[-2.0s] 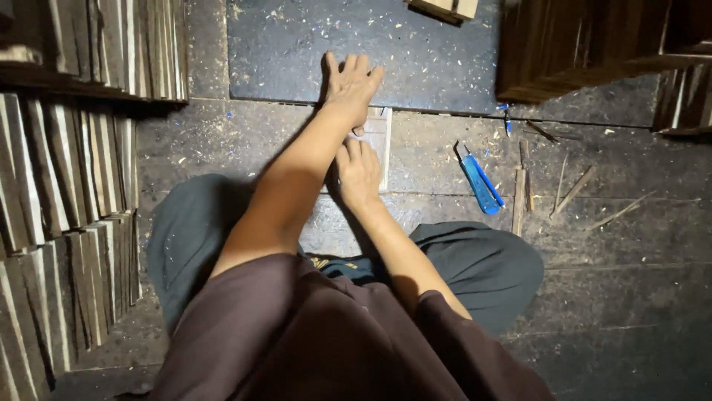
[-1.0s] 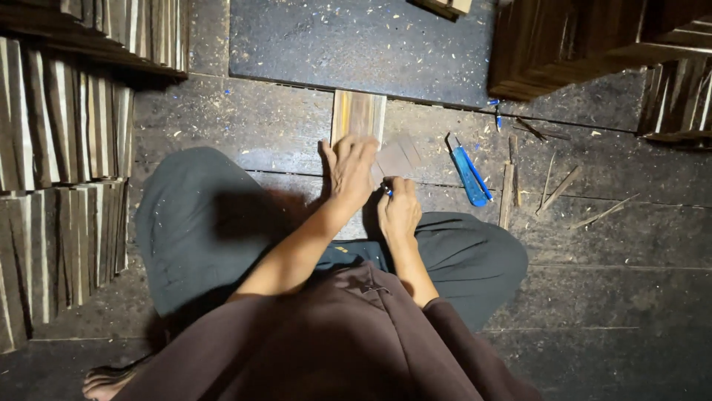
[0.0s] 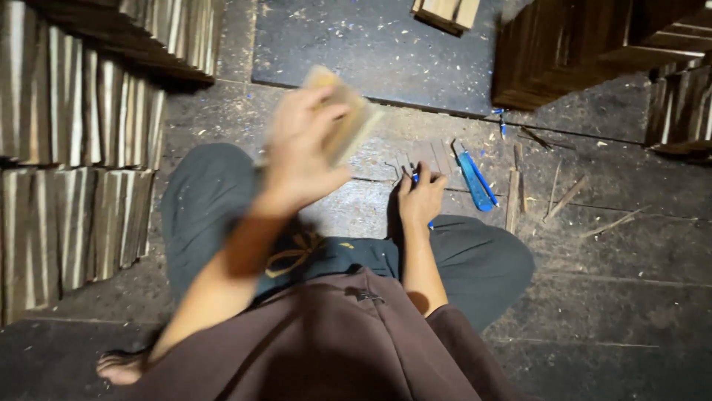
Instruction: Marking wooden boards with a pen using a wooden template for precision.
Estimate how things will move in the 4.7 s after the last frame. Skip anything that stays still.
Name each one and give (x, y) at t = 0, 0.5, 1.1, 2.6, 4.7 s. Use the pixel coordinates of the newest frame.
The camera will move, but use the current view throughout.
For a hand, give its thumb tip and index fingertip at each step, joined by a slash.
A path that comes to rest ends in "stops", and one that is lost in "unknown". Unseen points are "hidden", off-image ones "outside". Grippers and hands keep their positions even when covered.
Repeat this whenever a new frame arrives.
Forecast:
pale wooden board with thin yellow streak: (332, 117) (35, 243) (97, 231) outside hidden
blue pen with black end: (417, 184) (416, 182) (415, 182) (416, 181) outside
left hand: (341, 167)/(345, 113) (118, 201)/(87, 134) (196, 242)/(130, 209) outside unknown
right hand: (404, 178)/(421, 164) (405, 179)/(421, 166) (407, 182)/(422, 169) (410, 183)/(423, 169) outside

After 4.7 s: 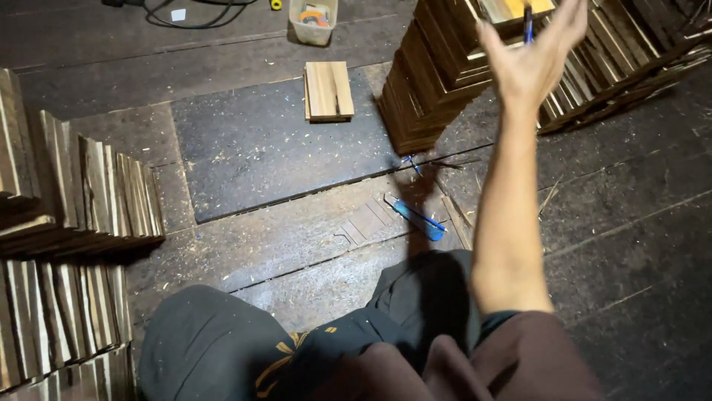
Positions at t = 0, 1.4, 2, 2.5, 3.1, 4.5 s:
wooden board with bright yellow-orange stripes: (514, 7) (309, 236) (298, 246) (294, 243) (308, 238) (306, 247)
blue pen with black end: (528, 25) (356, 256) (328, 294) (344, 273) (367, 254) (346, 251)
right hand: (482, 22)/outside (331, 258)/(336, 243) (306, 291)/(306, 271) (319, 276)/(324, 252) (363, 230)/(354, 239) (330, 252)/(333, 244)

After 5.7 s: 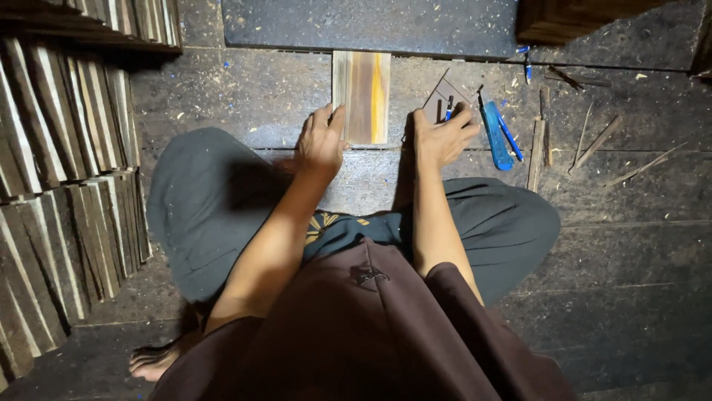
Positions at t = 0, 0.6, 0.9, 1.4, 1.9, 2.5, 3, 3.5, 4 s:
thin brown notched wooden template: (445, 102) (417, 109) (437, 115) (425, 109) (429, 108) (385, 108) (361, 104) (362, 98) (364, 96)
blue pen with black end: (448, 113) (429, 125) (447, 131) (435, 128) (440, 128) (398, 126) (393, 136) (385, 136) (421, 128)
left hand: (347, 147)/(344, 109) (352, 146)/(342, 104) (382, 140)/(353, 89) (385, 156)/(384, 72) (376, 155)/(387, 70) (337, 163)/(335, 110) (351, 164)/(340, 99) (353, 151)/(344, 98) (355, 142)/(342, 92)
right hand: (420, 116)/(461, 107) (398, 130)/(437, 106) (415, 135)/(454, 115) (406, 133)/(440, 112) (409, 131)/(444, 112) (367, 134)/(399, 105) (365, 147)/(390, 120) (369, 137)/(382, 116) (396, 120)/(407, 114)

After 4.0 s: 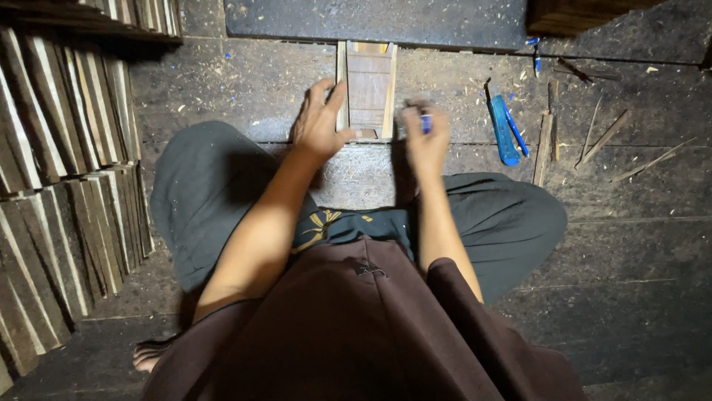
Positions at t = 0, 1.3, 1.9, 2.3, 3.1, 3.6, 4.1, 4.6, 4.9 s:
wooden board with bright yellow-orange stripes: (366, 90) (366, 90) (364, 91) (367, 100) (369, 114) (361, 113) (375, 91) stops
thin brown notched wooden template: (368, 89) (426, 90) (441, 90) (446, 95) (446, 95) (446, 95) (446, 95) (447, 94) (374, 95)
blue pen with black end: (426, 123) (430, 123) (440, 121) (392, 139) (401, 153) (383, 154) (415, 126) (443, 127) (382, 135)
left hand: (359, 137)/(345, 84) (332, 113)/(326, 85) (349, 125)/(336, 84) (340, 115)/(340, 77) (337, 98)/(326, 49) (313, 104)/(307, 77) (338, 139)/(323, 77) (342, 144)/(340, 92) (340, 143)/(338, 90)
right hand: (401, 114)/(412, 108) (403, 125)/(441, 105) (415, 127)/(445, 112) (379, 146)/(380, 127) (395, 157)/(399, 149) (357, 169)/(386, 135) (381, 129)/(418, 107) (417, 129)/(453, 114) (361, 133)/(390, 107)

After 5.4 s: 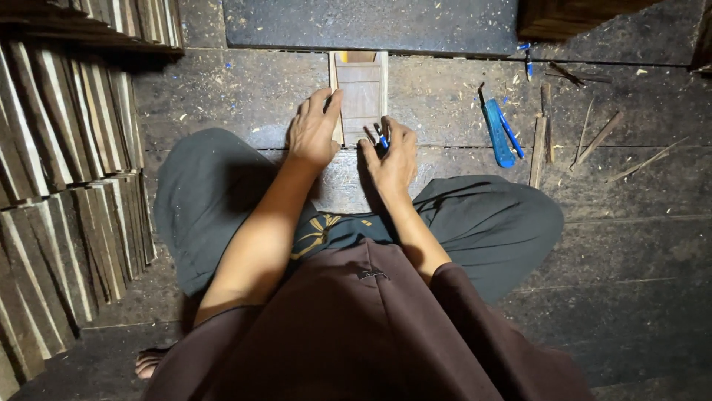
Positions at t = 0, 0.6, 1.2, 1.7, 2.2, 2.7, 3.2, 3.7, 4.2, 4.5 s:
thin brown notched wooden template: (359, 98) (380, 98) stops
blue pen with black end: (383, 140) (402, 139) (401, 136) (461, 142) (441, 127) (426, 97) (427, 77) (428, 136) (428, 136) (436, 83)
left hand: (334, 147)/(339, 96) (356, 147)/(362, 99) (364, 150)/(362, 94) (352, 114)/(365, 92) (380, 137)/(379, 102) (378, 135)/(376, 100) stops
right hand: (363, 144)/(386, 120) (384, 139)/(399, 123) (383, 137)/(399, 120) (481, 123)/(455, 127) (434, 116)/(437, 110) (422, 88)/(427, 82) (419, 68)/(415, 63) (413, 121)/(412, 127) (413, 124)/(420, 127) (415, 76)/(418, 86)

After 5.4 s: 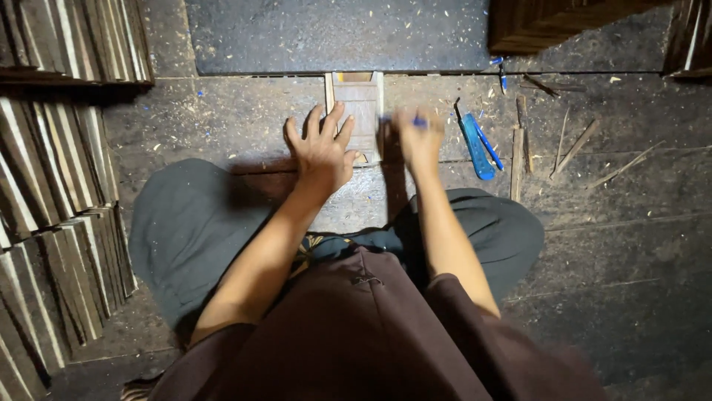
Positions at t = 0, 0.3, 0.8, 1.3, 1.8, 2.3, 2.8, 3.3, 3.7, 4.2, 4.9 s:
blue pen with black end: (409, 121) (394, 178) (337, 162) (336, 155) (334, 149) (339, 179) (335, 157) (347, 180) (356, 197) (390, 101) (370, 74)
left hand: (352, 154)/(350, 122) (354, 153)/(350, 121) (331, 101)/(339, 111) (330, 84)/outside (351, 102)/outside (352, 101)/outside (350, 102)/outside (335, 91)/outside (352, 102)/(351, 1) (348, 151)/(351, 119) (349, 148)/(350, 119)
right hand: (399, 113)/(399, 123) (375, 172)/(375, 171) (333, 169)/(329, 152) (334, 108)/(326, 115) (337, 165)/(331, 141) (338, 184)/(337, 174) (338, 169)/(332, 146) (327, 119)/(328, 112) (355, 191)/(348, 191) (374, 90)/(381, 87) (353, 72)/(356, 71)

